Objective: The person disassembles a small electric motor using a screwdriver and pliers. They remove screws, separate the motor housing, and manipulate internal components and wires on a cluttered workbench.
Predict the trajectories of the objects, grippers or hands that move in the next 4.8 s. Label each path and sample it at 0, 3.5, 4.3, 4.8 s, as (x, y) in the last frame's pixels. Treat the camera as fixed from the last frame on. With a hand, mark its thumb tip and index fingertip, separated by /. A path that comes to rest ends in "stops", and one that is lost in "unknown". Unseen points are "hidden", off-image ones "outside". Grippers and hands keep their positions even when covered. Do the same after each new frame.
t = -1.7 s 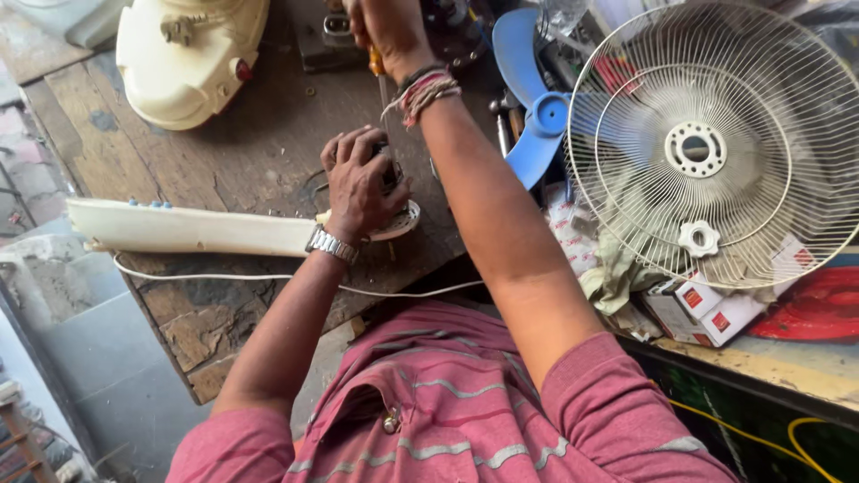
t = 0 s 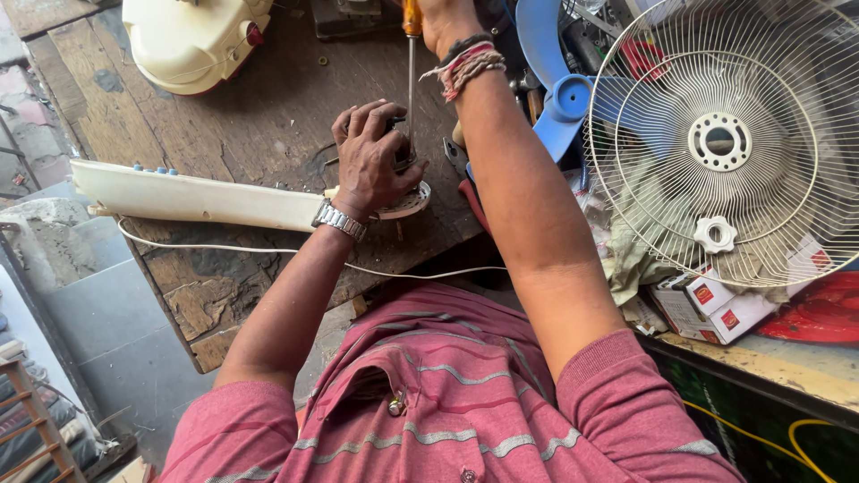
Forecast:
orange-handled screwdriver: hidden hidden (510, 179) (454, 134)
small electric fan motor: (400, 158) (399, 159) (389, 159) (385, 173)
left hand: (422, 164)/(403, 152) (422, 163)/(405, 141) (411, 165)/(367, 107) (410, 185)/(366, 134)

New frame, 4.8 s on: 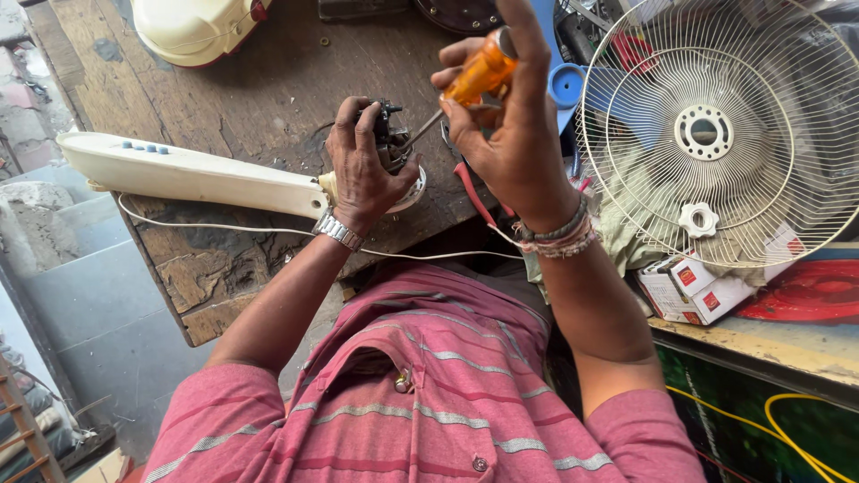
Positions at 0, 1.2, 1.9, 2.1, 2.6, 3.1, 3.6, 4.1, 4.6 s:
orange-handled screwdriver: (470, 85) (399, 42) (402, 47) (404, 49) (405, 50) (416, 54) (403, 48) (402, 70) (432, 58)
left hand: (413, 159)/(374, 103) (415, 164)/(380, 112) (416, 167)/(410, 134) (416, 167)/(410, 134) (415, 167)/(409, 141) (419, 166)/(404, 141) (419, 166)/(401, 141) (418, 167)/(409, 155) (419, 166)/(411, 148)
right hand: (450, 105)/(506, 2) (388, 47)/(379, 32) (388, 32)/(382, 20) (396, 38)/(388, 24) (395, 37)/(389, 24) outside outside outside/(385, 17) outside/(430, 13)

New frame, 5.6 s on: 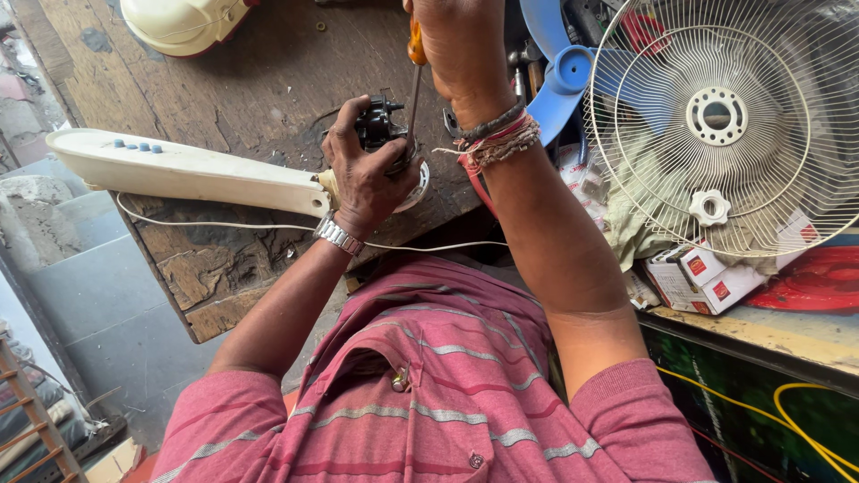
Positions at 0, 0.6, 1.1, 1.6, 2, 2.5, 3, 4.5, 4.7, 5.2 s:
orange-handled screwdriver: (417, 56) (384, 67) (390, 59) (398, 49) (389, 87) (412, 112) hidden (417, 109) (416, 115) (410, 93)
right hand: outside/(413, 1) outside/(360, 32) outside/(358, 10) outside/(378, 21) outside/(351, 28) outside/(394, 11) outside/(386, 22) outside/(403, 30) outside/(401, 29) outside/(381, 53)

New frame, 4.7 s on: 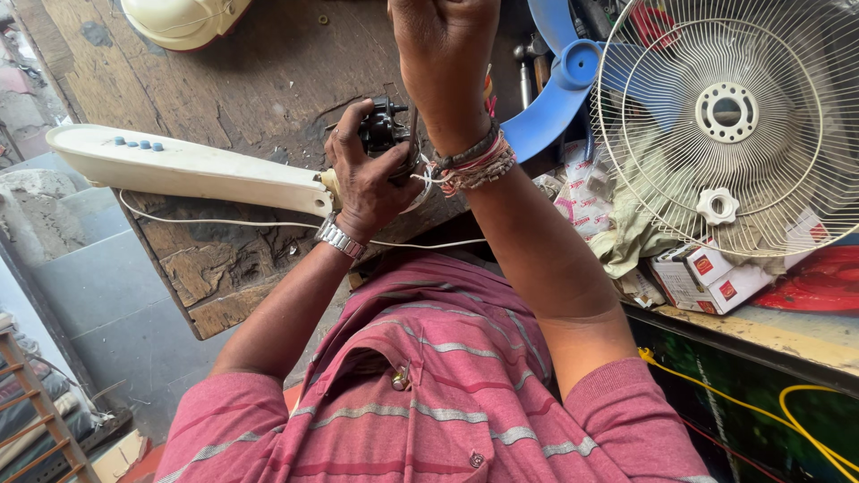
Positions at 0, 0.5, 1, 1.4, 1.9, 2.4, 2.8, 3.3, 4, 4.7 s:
orange-handled screwdriver: (413, 113) (406, 91) (398, 101) (408, 125) (398, 76) (411, 112) (414, 113) (392, 82) (399, 91) (403, 115)
right hand: outside/(398, 23) outside/(377, 48) outside/(338, 46) outside/(363, 14) outside/(371, 20) outside/(378, 12) outside/(390, 9) outside/(342, 24) outside/(355, 35) outside/(353, 18)

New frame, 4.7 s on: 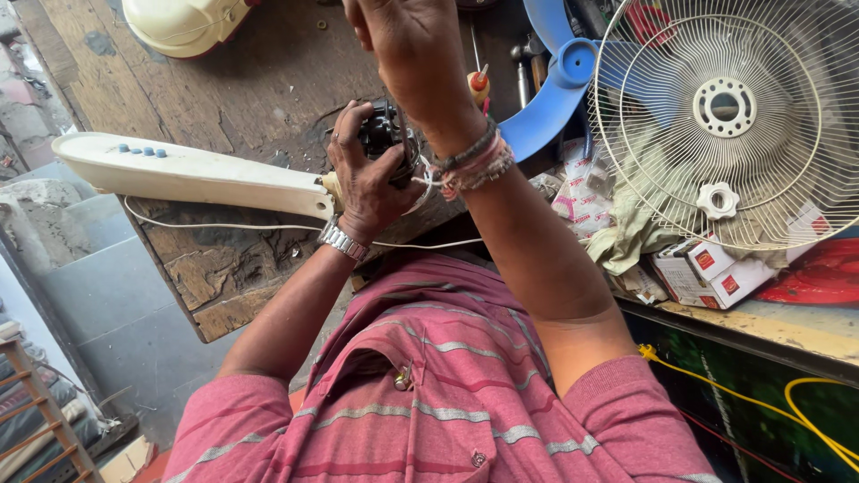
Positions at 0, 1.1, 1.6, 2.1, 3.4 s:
orange-handled screwdriver: (401, 118) (390, 91) (392, 78) hidden (400, 75)
right hand: outside/(351, 25) outside/(343, 50) outside/(348, 28) unknown

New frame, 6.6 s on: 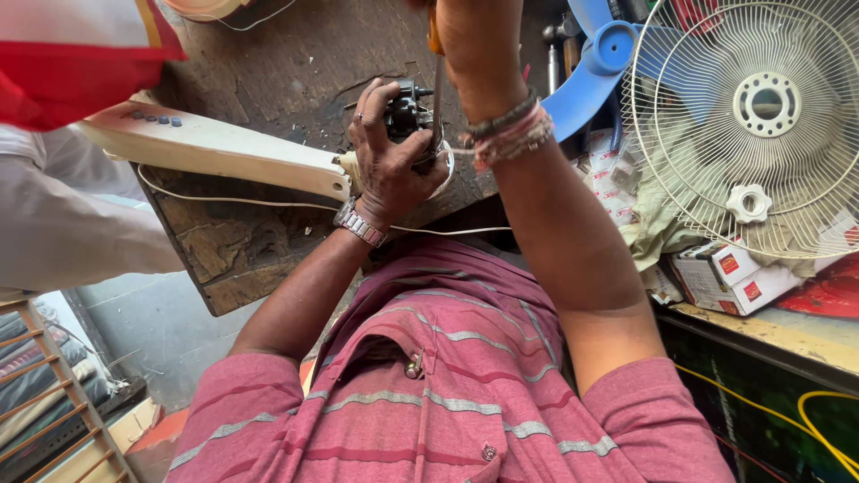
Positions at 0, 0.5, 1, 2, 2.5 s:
orange-handled screwdriver: (438, 46) (431, 43) (422, 57) hidden hidden
right hand: outside/(413, 7) outside/(408, 3) outside/(393, 17) outside/(405, 30) unknown

